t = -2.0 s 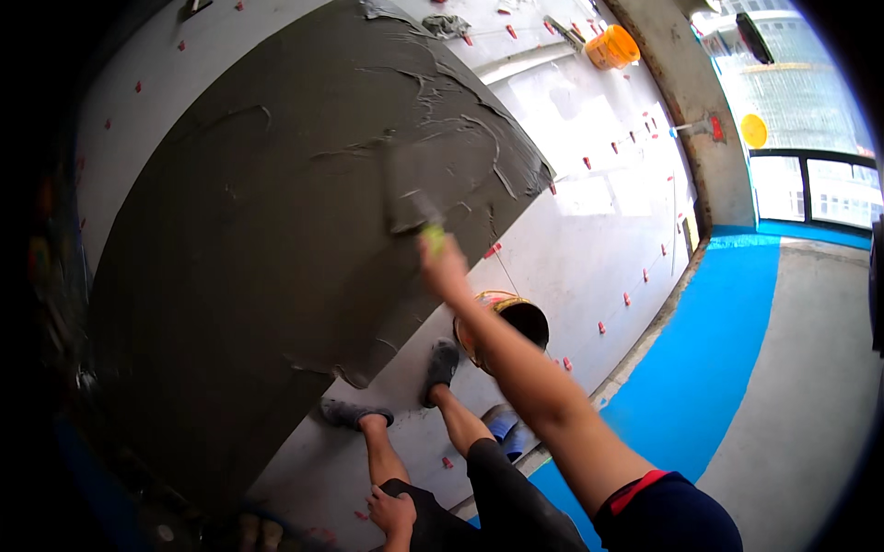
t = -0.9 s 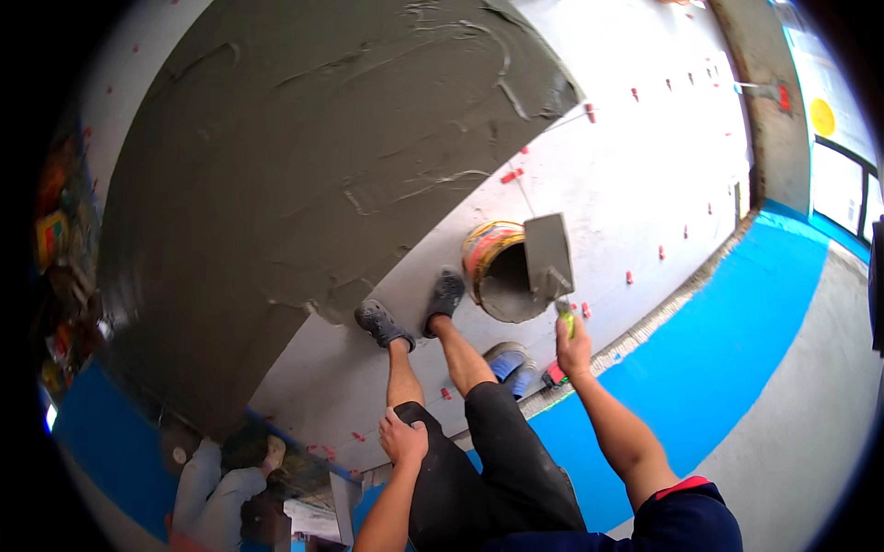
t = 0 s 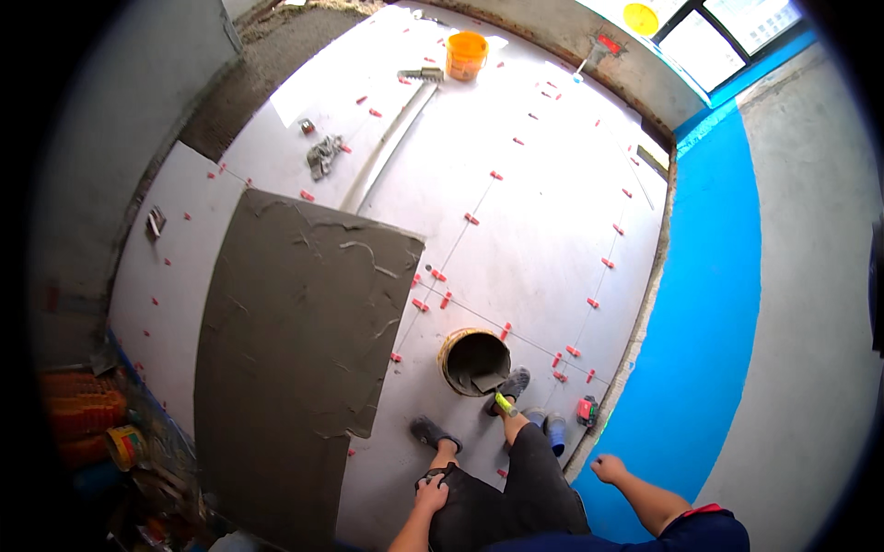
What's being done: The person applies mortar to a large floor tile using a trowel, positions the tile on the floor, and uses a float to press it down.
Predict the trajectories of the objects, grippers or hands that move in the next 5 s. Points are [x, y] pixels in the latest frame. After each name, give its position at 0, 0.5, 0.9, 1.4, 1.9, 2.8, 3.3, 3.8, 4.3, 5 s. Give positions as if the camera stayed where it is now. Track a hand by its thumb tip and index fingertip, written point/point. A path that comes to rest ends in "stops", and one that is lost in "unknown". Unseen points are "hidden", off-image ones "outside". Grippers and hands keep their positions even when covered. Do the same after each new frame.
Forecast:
large notched floor tile: [293, 352] [293, 352] [293, 352] [293, 352] [293, 352] [293, 352] [293, 352] [283, 360] [298, 358] [374, 387]
left hand: [446, 485]/[439, 474] [450, 437]/[445, 438] [488, 406]/[483, 410] [495, 265]/[489, 271] [479, 225]/[477, 235] [446, 212]/[450, 212] [448, 258]/[440, 267] [447, 261]/[458, 251] [446, 268]/[449, 260] [545, 309]/[554, 301]
right hand: [591, 465]/[595, 465] [664, 380]/[663, 386] [633, 222]/[623, 224] [665, 217]/[664, 223] [625, 153]/[627, 154] [382, 61]/[393, 64] [307, 113]/[308, 112] [242, 199]/[252, 196] [238, 204]/[248, 196] [298, 225]/[310, 213]

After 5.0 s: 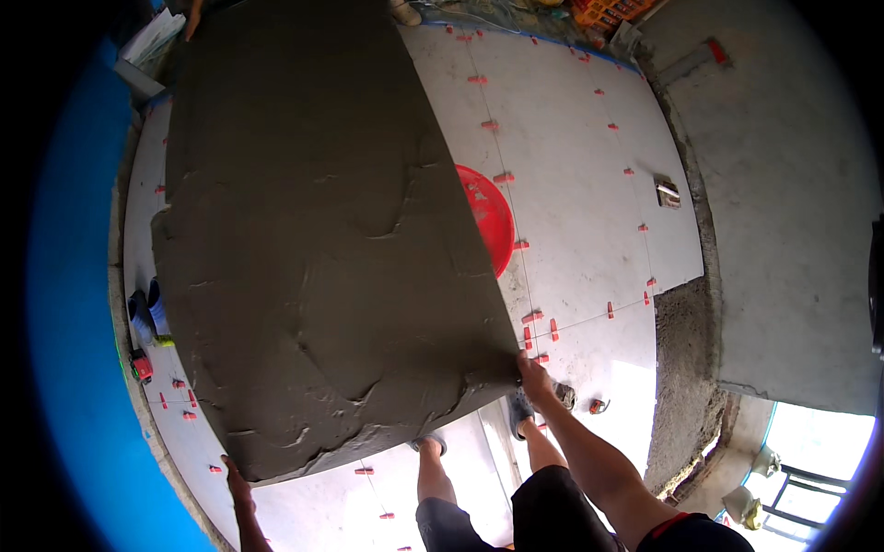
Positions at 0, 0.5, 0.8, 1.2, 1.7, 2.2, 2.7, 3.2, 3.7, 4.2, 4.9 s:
large notched floor tile: [318, 235] [284, 241] [274, 256] [230, 280] [172, 301] [329, 232] [546, 154] [645, 200] [585, 172] [509, 186] [547, 209]
left hand: [223, 456]/[231, 461] [201, 472]/[223, 482] [183, 494]/[207, 505] unknown
right hand: [521, 352]/[520, 367] [494, 359]/[492, 372] [492, 355]/[490, 365] [497, 342]/[482, 363] [554, 388]/[542, 387] outside/[736, 543] [804, 491]/[820, 473] [821, 427]/[824, 422] [800, 342]/[798, 343] [742, 279]/[730, 290] [773, 334]/[755, 343]

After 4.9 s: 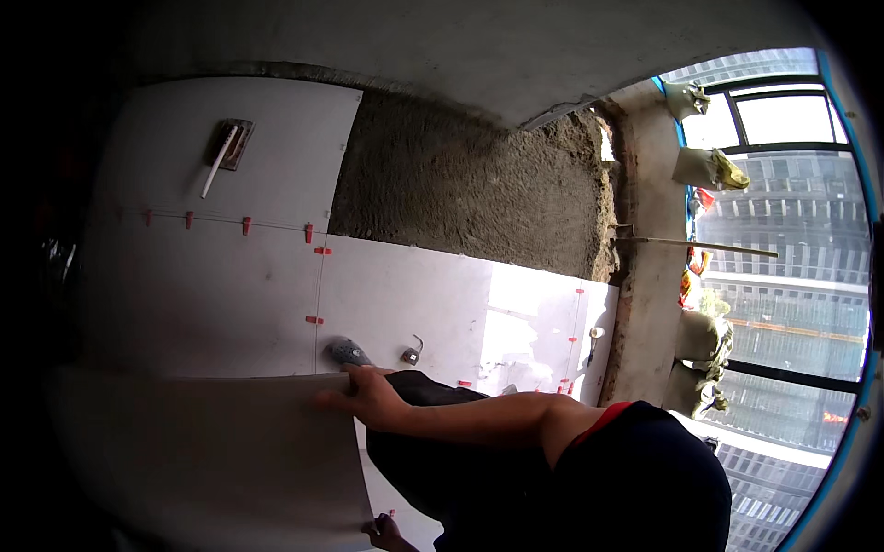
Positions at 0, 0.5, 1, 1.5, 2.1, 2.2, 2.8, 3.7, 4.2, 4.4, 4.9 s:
large notched floor tile: [214, 455] [279, 419] [406, 362] [449, 343] [437, 325] [439, 322] [480, 326] [550, 293] [563, 262] [556, 255] [550, 233]
left hand: [366, 525]/[367, 530] [406, 502]/[406, 502] [472, 495]/[477, 484] [524, 444]/[527, 437] [525, 437]/[526, 427] [519, 447]/[520, 436] [524, 462]/[526, 452] [558, 423]/[556, 414] [575, 395]/[575, 383] [578, 390]/[578, 379] [593, 366]/[591, 358]
right hand: [320, 399]/[336, 386] [468, 322]/[464, 308] [563, 278]/[558, 282] [599, 278]/[596, 282] [614, 290]/[609, 294] [612, 302]/[607, 306] [627, 325]/[621, 326] [632, 290]/[626, 292] [650, 262]/[645, 266] [651, 256]/[644, 259] [638, 230]/[633, 234]

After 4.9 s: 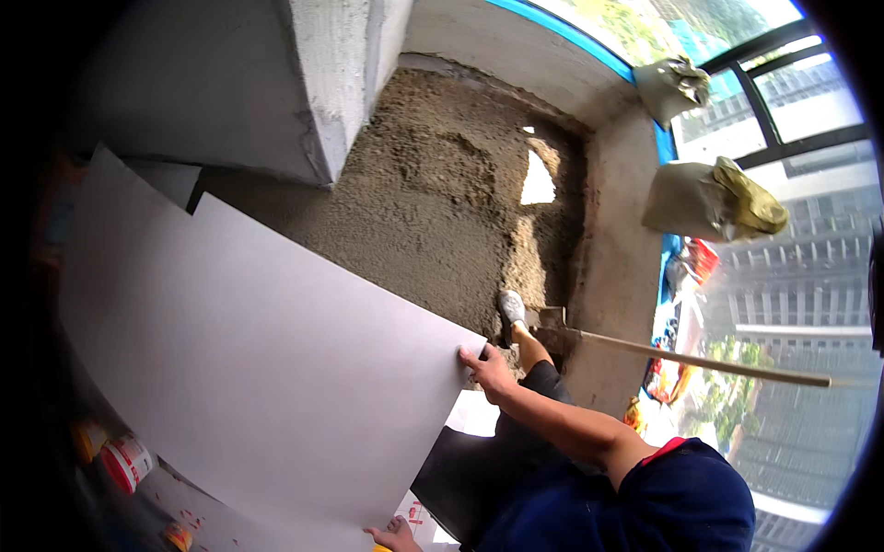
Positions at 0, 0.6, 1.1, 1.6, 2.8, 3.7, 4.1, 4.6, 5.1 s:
large notched floor tile: [249, 352] [300, 322] [339, 302] [352, 301] [361, 286] [355, 302] [352, 292] hidden hidden
left hand: [362, 527]/[375, 515] [424, 473]/[430, 454] [441, 439]/[455, 420] [452, 415]/[463, 393] [457, 382]/[463, 363] [464, 363]/[476, 356] [476, 334]/[487, 332] [325, 385]/[324, 381] [324, 357]/[316, 356]
right hand: [459, 352]/[463, 353] [487, 277]/[488, 278] [490, 261]/[491, 264] [492, 247]/[493, 250] [488, 229]/[490, 236] [480, 317]/[475, 330] [486, 308]/[480, 318] unknown

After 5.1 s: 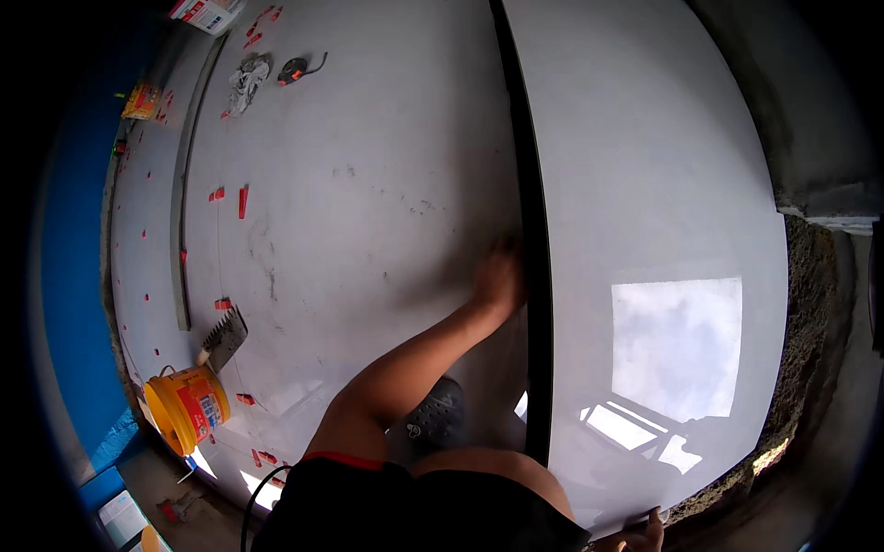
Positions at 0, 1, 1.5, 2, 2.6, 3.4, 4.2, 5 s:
large notched floor tile: hidden hidden hidden hidden hidden [649, 226] [646, 214] [638, 255]
left hand: [528, 268]/[524, 250] [502, 254]/[499, 243] [499, 245]/[502, 237] [505, 243]/[521, 244] [499, 248]/[517, 252] [505, 249]/[506, 252] [495, 253]/[521, 247] [536, 306]/[499, 289]

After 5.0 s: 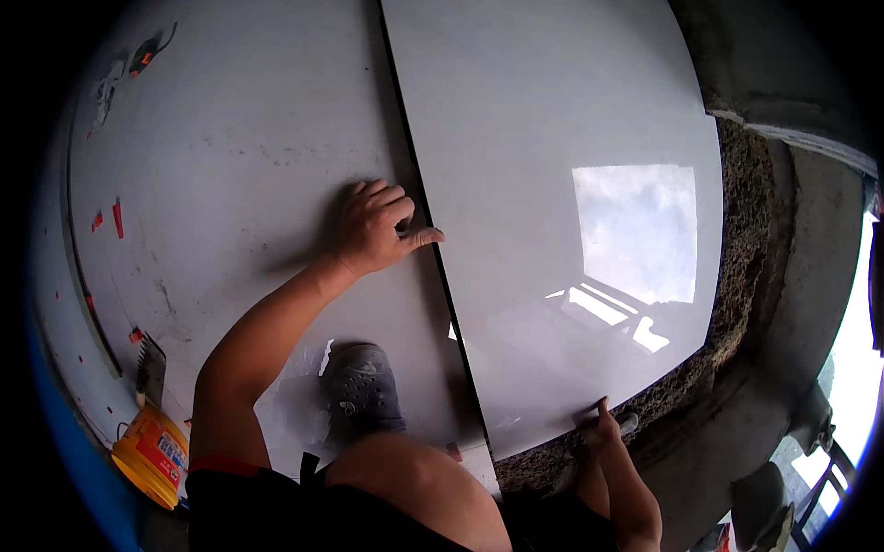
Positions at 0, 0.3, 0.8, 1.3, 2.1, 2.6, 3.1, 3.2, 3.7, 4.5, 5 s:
large notched floor tile: [552, 159] [546, 212] [525, 227] [524, 189] [519, 50] [527, 30] [575, 122] [577, 115] [569, 109] stops
left hand: [441, 237]/[393, 226] [436, 235]/[388, 227] [426, 234]/[383, 225] [422, 235]/[383, 229] [318, 102]/[314, 93] [329, 99]/[316, 69] unknown
right hand: [604, 399]/[589, 400] [599, 399]/[585, 405] [592, 396]/[578, 410] [582, 400]/[577, 413] [536, 308]/[557, 322] [524, 298]/[547, 319] [510, 281]/[536, 304] [508, 278]/[531, 300] [624, 488]/[632, 496] [549, 546]/outside outside

